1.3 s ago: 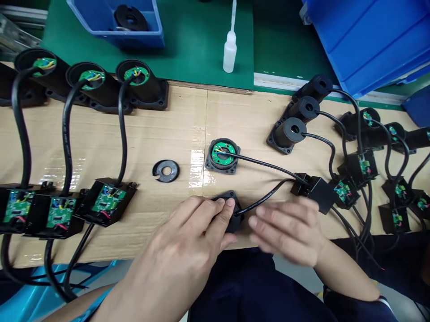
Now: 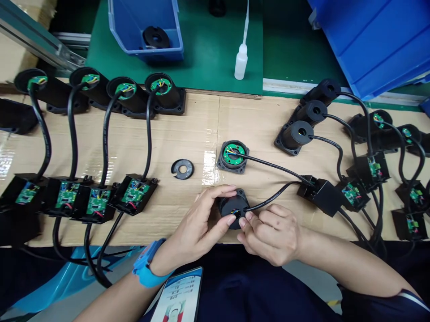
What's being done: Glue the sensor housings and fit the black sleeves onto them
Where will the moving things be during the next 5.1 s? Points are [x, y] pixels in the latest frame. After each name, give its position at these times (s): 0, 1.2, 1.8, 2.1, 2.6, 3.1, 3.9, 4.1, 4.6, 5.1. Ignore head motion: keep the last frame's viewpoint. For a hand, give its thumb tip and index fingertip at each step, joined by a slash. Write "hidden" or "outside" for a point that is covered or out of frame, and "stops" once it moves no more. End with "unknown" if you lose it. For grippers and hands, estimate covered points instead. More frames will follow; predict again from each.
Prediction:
black slotted round cap: [182, 169] [198, 173] [194, 168] [224, 120] [233, 145] [233, 152] [234, 164] [239, 161] [198, 151] [205, 160]
left hand: [230, 216]/[234, 189] [200, 175]/[197, 171] [201, 175]/[194, 156] [228, 135]/[224, 112] [236, 158]/[235, 132] unknown
right hand: [239, 232]/[241, 227] [235, 236]/[243, 229] [236, 235]/[244, 228] [237, 235]/[243, 228] [241, 231]/[241, 227] [243, 224]/[241, 228] [239, 231]/[241, 233] [240, 230]/[241, 234] [237, 231]/[240, 234] [235, 232]/[239, 234]

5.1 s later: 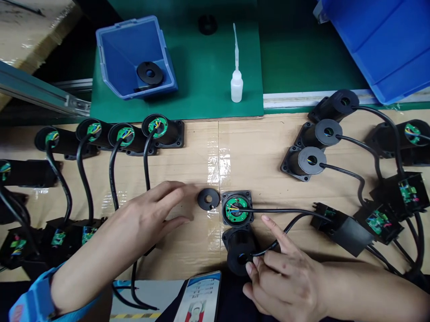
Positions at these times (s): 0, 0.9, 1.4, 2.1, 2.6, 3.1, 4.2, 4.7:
black slotted round cap: [208, 199] [239, 210] [241, 209] [237, 215] stops
left hand: [192, 210]/[200, 190] [244, 230]/[250, 193] [240, 227]/[248, 195] [234, 209]/[247, 202] [233, 209]/[252, 207] [251, 206]/[256, 177] [217, 213]/[232, 205] [250, 204]/[252, 183]
right hand: [243, 283]/[248, 283] [249, 278]/[252, 283] [252, 307]/[244, 245] [240, 264]/[241, 230] [262, 252]/[246, 228] [267, 250]/[251, 234] [256, 251]/[243, 231] [254, 249]/[243, 230]

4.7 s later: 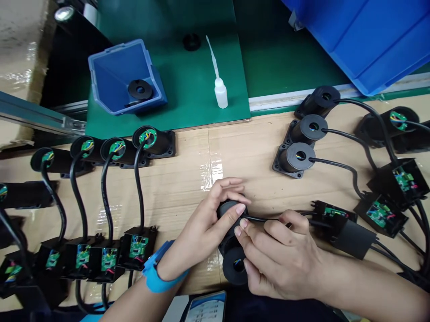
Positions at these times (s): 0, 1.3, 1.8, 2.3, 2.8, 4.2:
black sensor housing with cable and circuit box: [230, 215] [227, 226] [231, 222] [234, 221] [231, 217] [234, 209]
right hand: [248, 253]/[236, 234] [255, 246]/[239, 231] [257, 246]/[241, 230] [259, 249]/[242, 231] [258, 250]/[240, 232] [245, 269]/[241, 226]

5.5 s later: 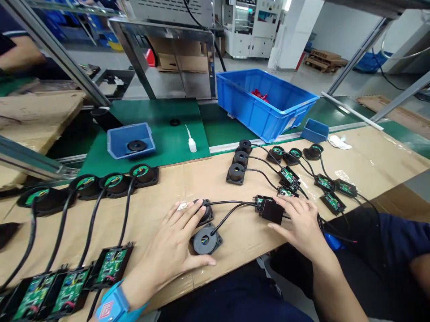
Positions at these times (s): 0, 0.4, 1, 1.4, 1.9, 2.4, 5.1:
left hand: [215, 261]/[207, 207] [213, 248]/[207, 207] [212, 243]/[206, 209] [212, 243]/[206, 206] [211, 239]/[205, 209] [207, 235]/[206, 214] [192, 231]/[204, 212]
right hand: [270, 220]/[273, 201] [271, 199]/[274, 181] [204, 264]/[204, 246] [206, 255]/[209, 247] [223, 245]/[226, 253] [220, 214]/[215, 205] unknown

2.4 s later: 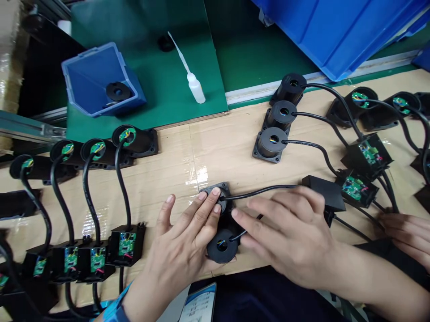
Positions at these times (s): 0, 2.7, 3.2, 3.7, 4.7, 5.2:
black sensor housing with cable and circuit box: [218, 196] [219, 203] [219, 202] [212, 203] [215, 197] [215, 194]
left hand: [225, 239]/[222, 208] [204, 227]/[218, 213] [200, 231]/[216, 217] [213, 213]/[203, 198] [219, 206]/[215, 206] [224, 239]/[211, 200]

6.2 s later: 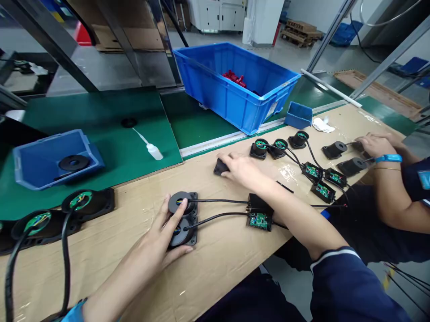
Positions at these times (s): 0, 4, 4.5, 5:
black slotted round cap: [179, 231] hidden [202, 170] [202, 170]
black slotted round cap: [179, 203] [214, 152] stops
black sensor housing with cable and circuit box: [185, 232] hidden [202, 174] [202, 174]
black sensor housing with cable and circuit box: [185, 205] [214, 157] stops
capped black sensor housing with cable and circuit box: [222, 166] [242, 147] stops
right hand: [221, 171]/[220, 155] [241, 250]/[239, 241] [246, 250]/[241, 243] outside

